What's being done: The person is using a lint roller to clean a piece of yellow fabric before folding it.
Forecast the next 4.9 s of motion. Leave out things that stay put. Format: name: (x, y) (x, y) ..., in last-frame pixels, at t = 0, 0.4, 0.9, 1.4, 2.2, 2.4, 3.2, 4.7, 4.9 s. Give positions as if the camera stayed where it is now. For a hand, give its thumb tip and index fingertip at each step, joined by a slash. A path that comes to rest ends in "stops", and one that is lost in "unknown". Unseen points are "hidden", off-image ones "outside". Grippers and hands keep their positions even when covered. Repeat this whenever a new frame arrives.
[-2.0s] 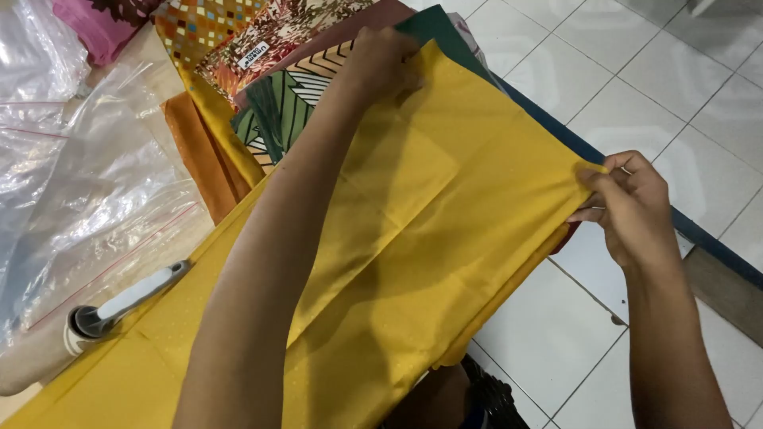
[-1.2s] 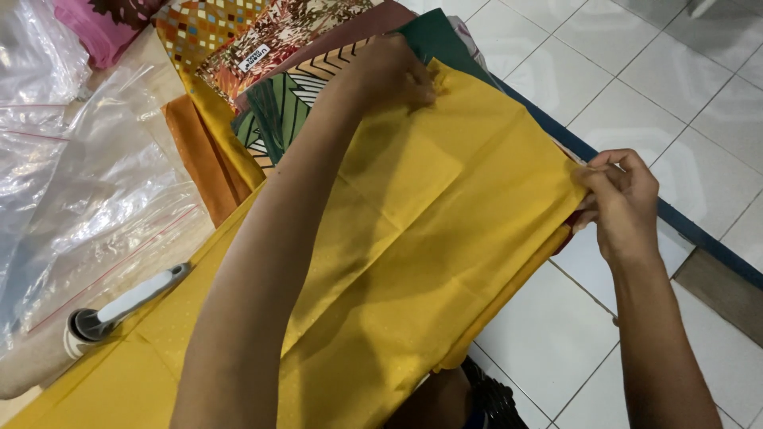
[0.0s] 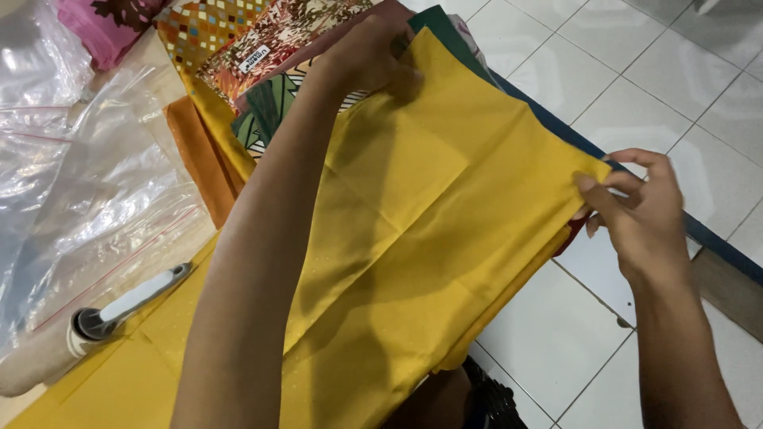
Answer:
yellow fabric: (370, 250) (351, 254) (262, 323) (172, 397) (191, 400) (192, 398) (150, 427) outside outside
left hand: (412, 82)/(405, 59) (382, 65)/(386, 27) unknown
right hand: (586, 182)/(617, 156) (619, 172)/(666, 145) (553, 204)/(571, 203) (483, 263)/(504, 265) (385, 366)/(373, 351) (383, 374)/(369, 362) outside (347, 251)/(364, 229) (288, 288)/(265, 254)

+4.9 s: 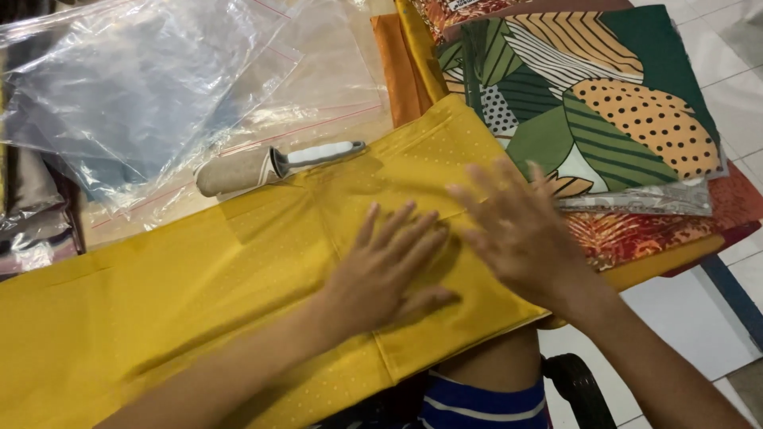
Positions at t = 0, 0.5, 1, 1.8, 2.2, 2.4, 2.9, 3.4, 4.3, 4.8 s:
lint roller: (265, 166) (265, 166) (265, 166) (265, 166) (265, 166) (265, 166) (265, 166) (265, 166) (265, 166) (224, 191)
left hand: (446, 293)/(437, 221) (431, 286)/(415, 211) (362, 205)/(344, 166) (463, 378)/(490, 337) (438, 294)/(433, 238) (436, 295)/(420, 235) (453, 328)/(427, 243) (457, 334)/(452, 274) (442, 335)/(451, 267) (435, 335)/(444, 266)
right hand: (472, 232)/(464, 195) (444, 165)/(447, 124) (443, 167)/(445, 128) (445, 167)/(446, 130) (480, 130)/(490, 91) (457, 190)/(458, 139) (516, 274)/(503, 223) (502, 319)/(479, 277) (500, 265)/(484, 242) (299, 178)/(286, 146)

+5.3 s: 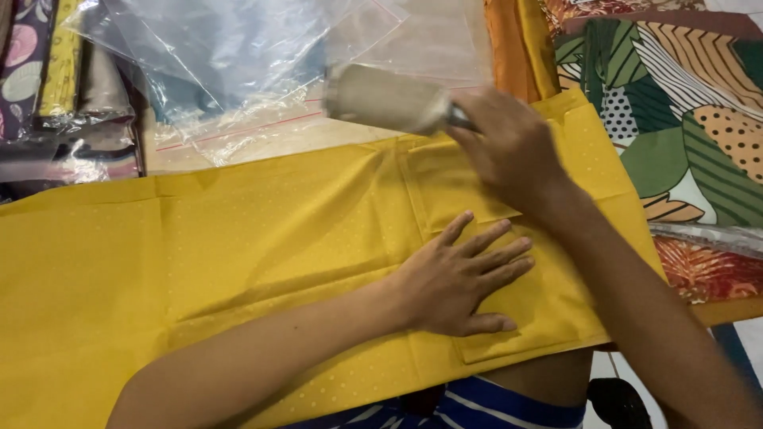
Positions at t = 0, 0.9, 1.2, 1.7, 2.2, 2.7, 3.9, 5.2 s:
lint roller: (405, 104) (517, 187) (539, 172) (598, 147) (580, 162) (635, 143) (621, 288) (620, 329)
left hand: (510, 327)/(526, 257) (489, 251)/(467, 179) (490, 251)/(469, 180) (488, 251)/(468, 181) (512, 172)/(489, 138) (503, 184)/(493, 134) (541, 202)/(526, 176) (585, 182)/(594, 140)
right hand: (449, 125)/(453, 100) (549, 233)/(546, 180) (567, 216)/(570, 162) (618, 193)/(632, 143) (604, 214)/(615, 163) (653, 193)/(669, 143) (679, 269)/(703, 309) (690, 302)/(723, 343)

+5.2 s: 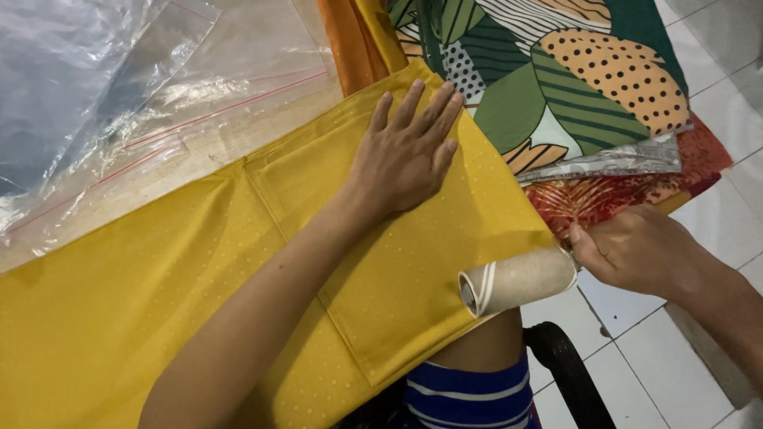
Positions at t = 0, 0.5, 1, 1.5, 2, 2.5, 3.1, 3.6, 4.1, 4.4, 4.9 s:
lint roller: (525, 279) (543, 226) (542, 254) (518, 306) (492, 272) (495, 346) (472, 343) (447, 306) (447, 364) (434, 333) (485, 267)
right hand: (582, 233)/(616, 263) (609, 196)/(632, 223) (599, 218)/(607, 254) (583, 261)/(607, 297) (562, 257)/(582, 283) (557, 290)/(578, 326) (536, 308)/(557, 345) (506, 305)/(522, 320) (511, 338)/(524, 361) (496, 319)/(519, 343) (551, 274)/(575, 307)

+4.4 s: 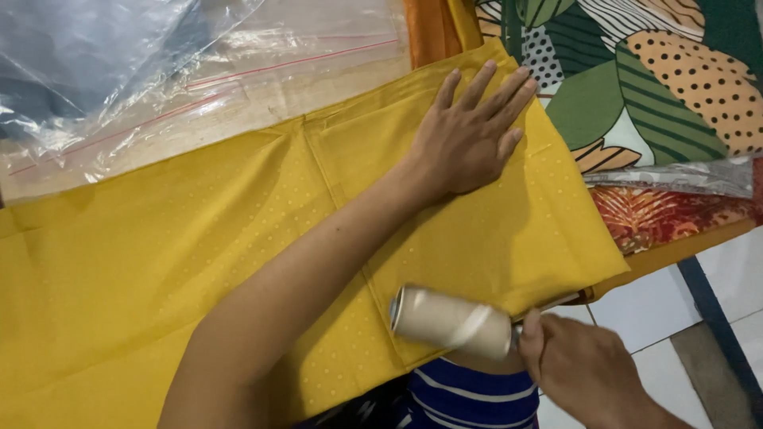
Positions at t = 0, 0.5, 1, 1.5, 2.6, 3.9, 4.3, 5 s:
lint roller: (460, 324) (528, 268) (523, 322) (536, 304) (450, 289) (610, 256) (675, 261) (483, 249)
left hand: (519, 131)/(528, 78) (522, 133)/(530, 80) (525, 132)/(535, 80) (524, 134)/(535, 82) (515, 124)/(530, 84) (502, 126)/(522, 88) (501, 124)/(521, 86) (496, 121)/(512, 83)
right hand: (530, 321)/(546, 349) (600, 286)/(616, 323) (605, 319)/(611, 333) (610, 301)/(632, 358) (480, 373)/(493, 356) (616, 348)/(633, 327) (671, 341)/(679, 354) (513, 325)/(525, 322)

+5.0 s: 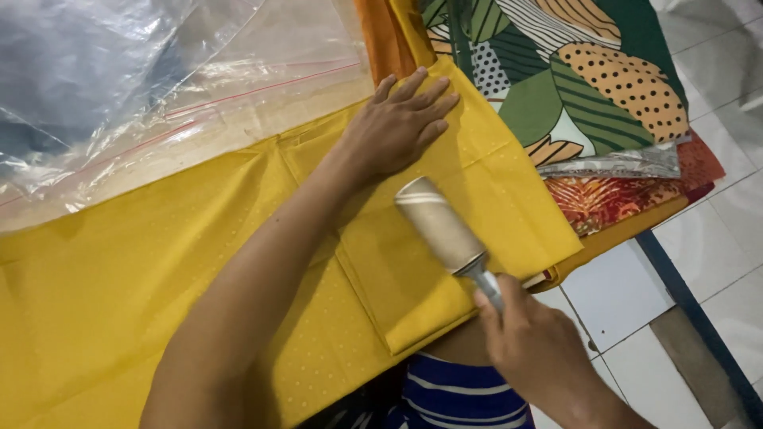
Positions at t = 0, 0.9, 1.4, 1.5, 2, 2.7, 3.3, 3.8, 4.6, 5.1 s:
lint roller: (451, 238) (497, 200) (455, 219) (478, 210) (491, 202) (523, 182) (530, 175) (536, 179) (553, 180) (510, 106)
left hand: (445, 124)/(454, 91) (406, 224)/(403, 159) (408, 247)/(393, 157) (408, 248)/(393, 157) (405, 247)/(393, 159) (403, 247)/(391, 158) (403, 246)/(390, 158) (403, 246)/(390, 157) (405, 234)/(387, 155) (414, 230)/(387, 150)
right hand: (486, 302)/(497, 299) (514, 267)/(529, 278) (489, 285)/(505, 276) (509, 274)/(522, 269) (523, 266)/(538, 262) (545, 242)/(557, 249) (552, 234)/(570, 238) (558, 240)/(574, 245) (623, 206)/(618, 226) (587, 67)/(593, 91)

